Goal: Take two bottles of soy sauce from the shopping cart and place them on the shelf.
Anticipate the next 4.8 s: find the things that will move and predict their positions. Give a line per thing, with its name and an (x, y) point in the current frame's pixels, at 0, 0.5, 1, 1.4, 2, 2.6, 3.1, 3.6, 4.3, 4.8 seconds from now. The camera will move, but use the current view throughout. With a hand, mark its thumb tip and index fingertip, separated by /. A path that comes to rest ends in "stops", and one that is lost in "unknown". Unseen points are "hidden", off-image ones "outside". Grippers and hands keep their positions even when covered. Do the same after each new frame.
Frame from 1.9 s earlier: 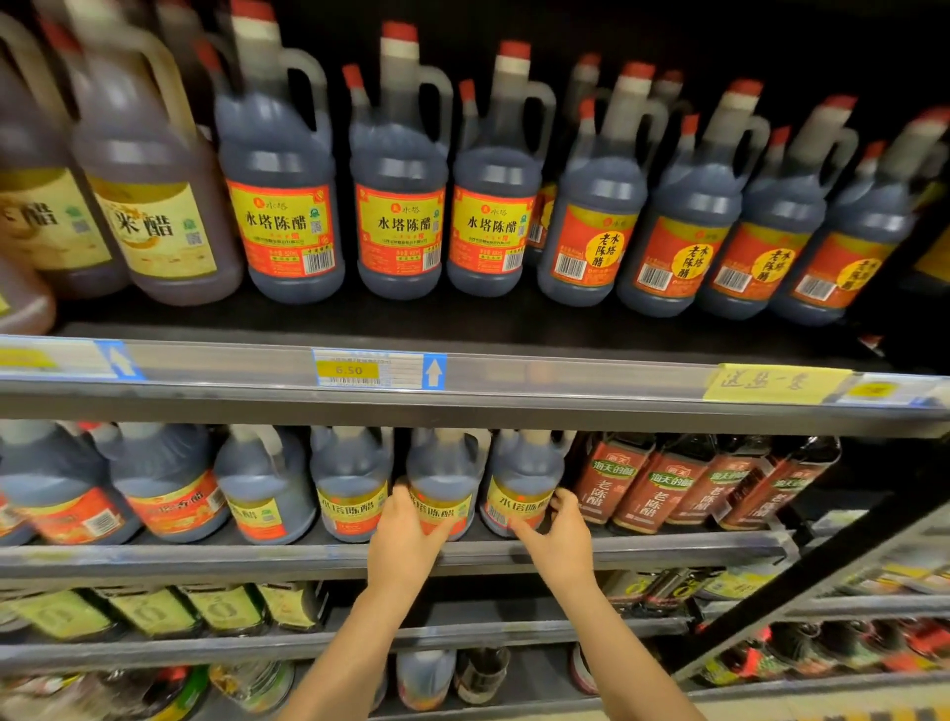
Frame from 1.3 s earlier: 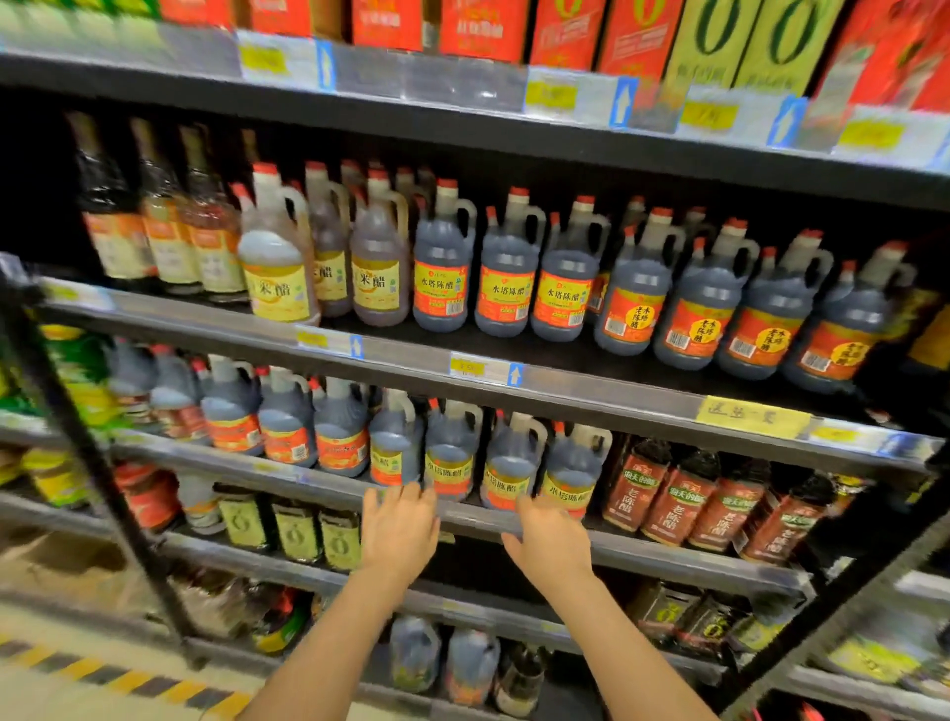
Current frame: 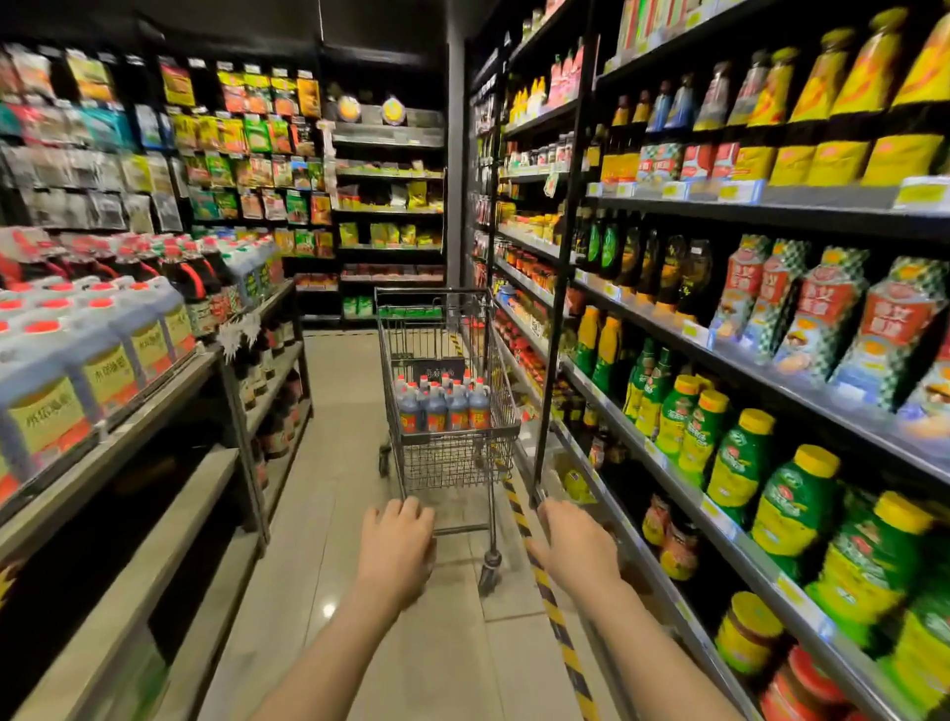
dark sauce jug with red cap and orange label: (410, 412) (410, 412) (410, 412) (410, 412) (410, 412) (407, 409) (408, 417) (415, 410) (435, 317) (482, 285)
dark sauce jug with red cap and orange label: (435, 410) (435, 410) (435, 410) (435, 410) (435, 410) (435, 410) (432, 409) (440, 402) (466, 321) (518, 298)
left hand: (434, 557)/(427, 532) (444, 401)/(437, 390) (432, 388)/(427, 382) (426, 393)/(421, 392) (422, 420)/(403, 416) (422, 412)/(403, 402) (424, 417)/(402, 410) (431, 406)/(405, 410) (445, 323)/(431, 317) (483, 295)/(475, 286)
right hand: (528, 528)/(537, 511) (492, 391)/(498, 381) (464, 375)/(469, 369) (449, 390)/(454, 386) (433, 424)/(444, 414) (432, 431)/(445, 421) (421, 423)/(441, 415) (429, 416)/(449, 414) (449, 333)/(476, 330) (500, 307)/(533, 306)

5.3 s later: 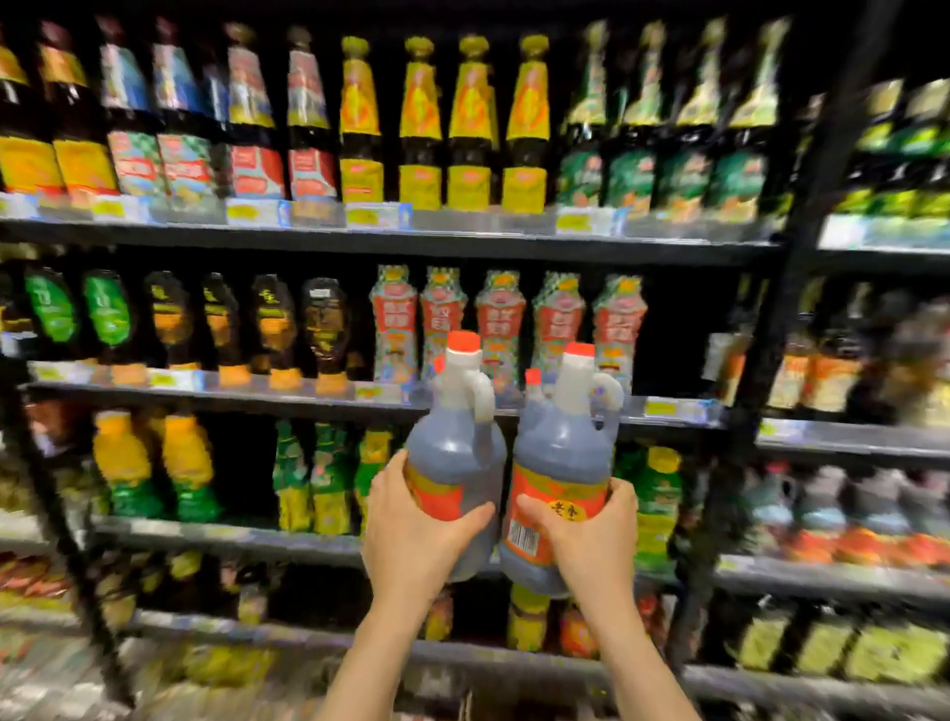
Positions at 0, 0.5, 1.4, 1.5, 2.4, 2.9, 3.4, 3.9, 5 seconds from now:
dark sauce jug with red cap and orange label: (454, 464) outside outside outside outside outside outside outside outside
dark sauce jug with red cap and orange label: (558, 476) outside outside outside outside outside outside outside outside
left hand: (496, 501)/(419, 441) outside/(922, 484) outside outside outside outside outside outside outside
right hand: (518, 496)/(583, 474) outside outside outside outside outside outside outside outside

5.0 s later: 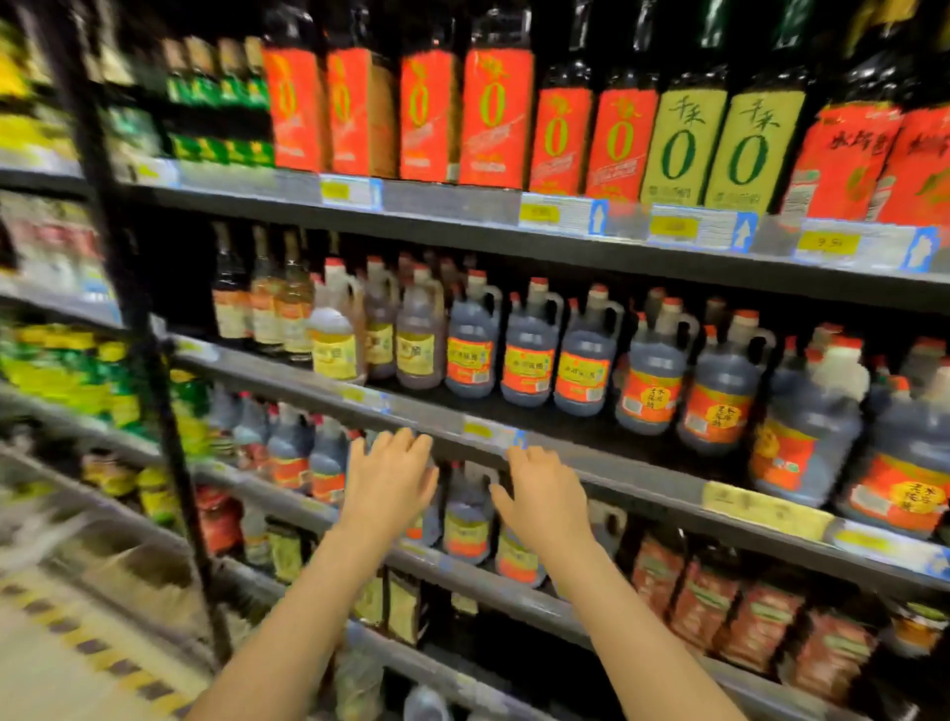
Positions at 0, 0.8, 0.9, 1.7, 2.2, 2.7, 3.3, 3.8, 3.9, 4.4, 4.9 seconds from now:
left hand: (422, 497)/(413, 471) outside outside outside outside outside outside outside outside outside outside
right hand: (492, 472)/(508, 449) outside outside outside outside outside outside outside outside outside outside

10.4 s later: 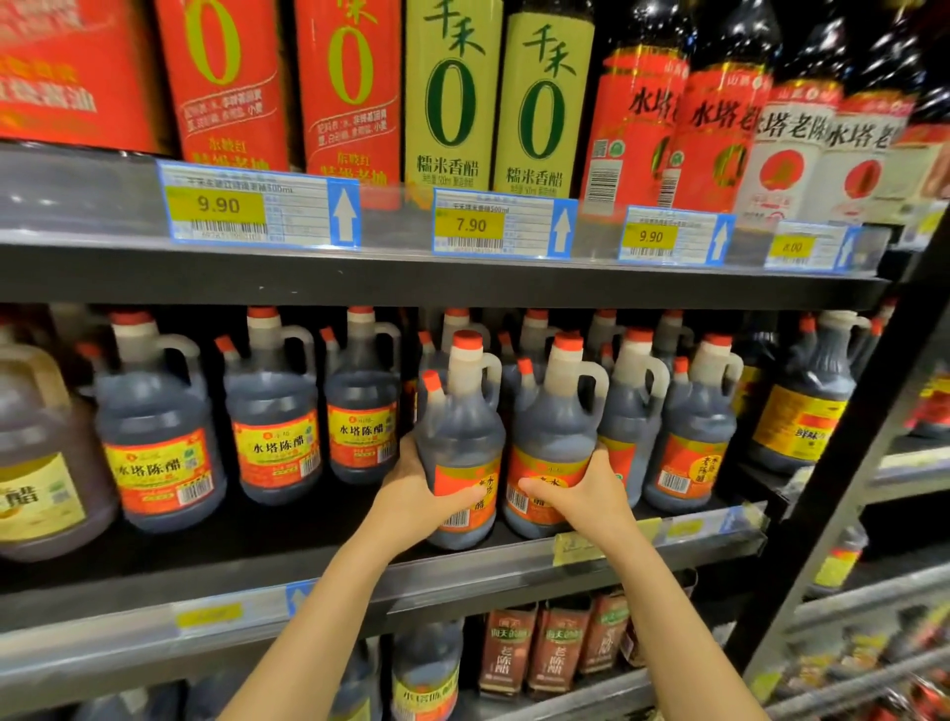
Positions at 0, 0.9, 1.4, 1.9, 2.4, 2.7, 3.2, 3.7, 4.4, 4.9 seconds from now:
left hand: (480, 485)/(428, 429) (13, 691)/outside unknown
right hand: (521, 477)/(570, 449) (140, 608)/(177, 552) unknown

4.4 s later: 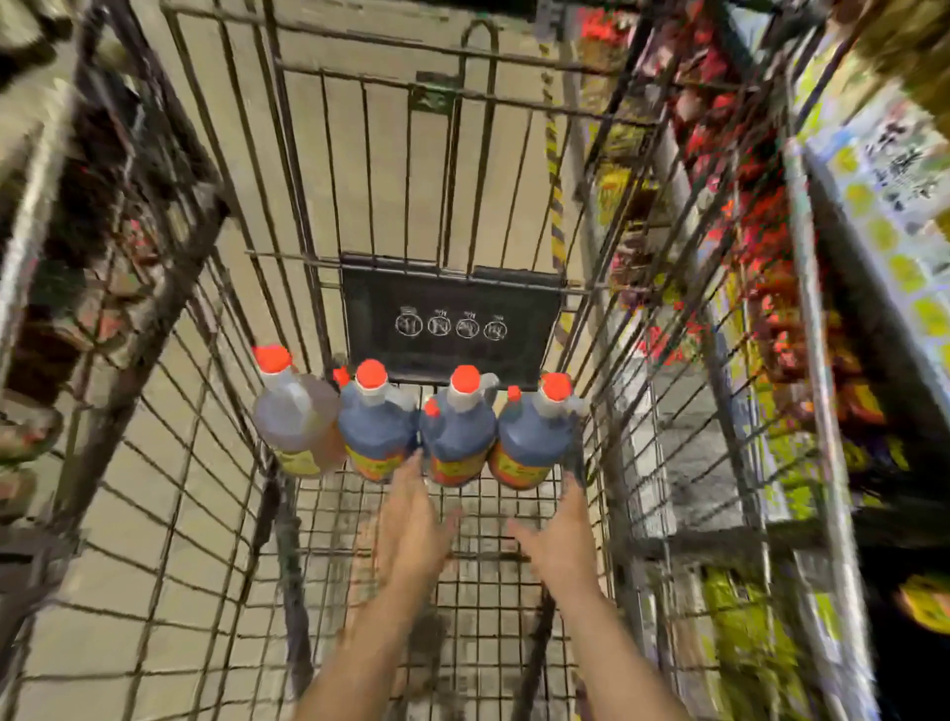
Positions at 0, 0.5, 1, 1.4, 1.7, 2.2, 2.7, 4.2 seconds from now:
dark sauce jug with red cap and yellow-red label: (457, 427) (457, 427) (473, 425) (465, 474) (423, 542) hidden hidden hidden
dark sauce jug with red cap and yellow-red label: (534, 433) (534, 433) (553, 435) (554, 487) (621, 528) hidden hidden hidden
left hand: (458, 511)/(419, 457) (485, 468)/(426, 432) (510, 463)/(446, 420) (508, 520)/(458, 451) (497, 615)/(403, 496) unknown
right hand: (504, 517)/(565, 469) (490, 468)/(534, 437) (507, 474)/(561, 448) (499, 511)/(571, 495) (514, 570)/(604, 508) unknown

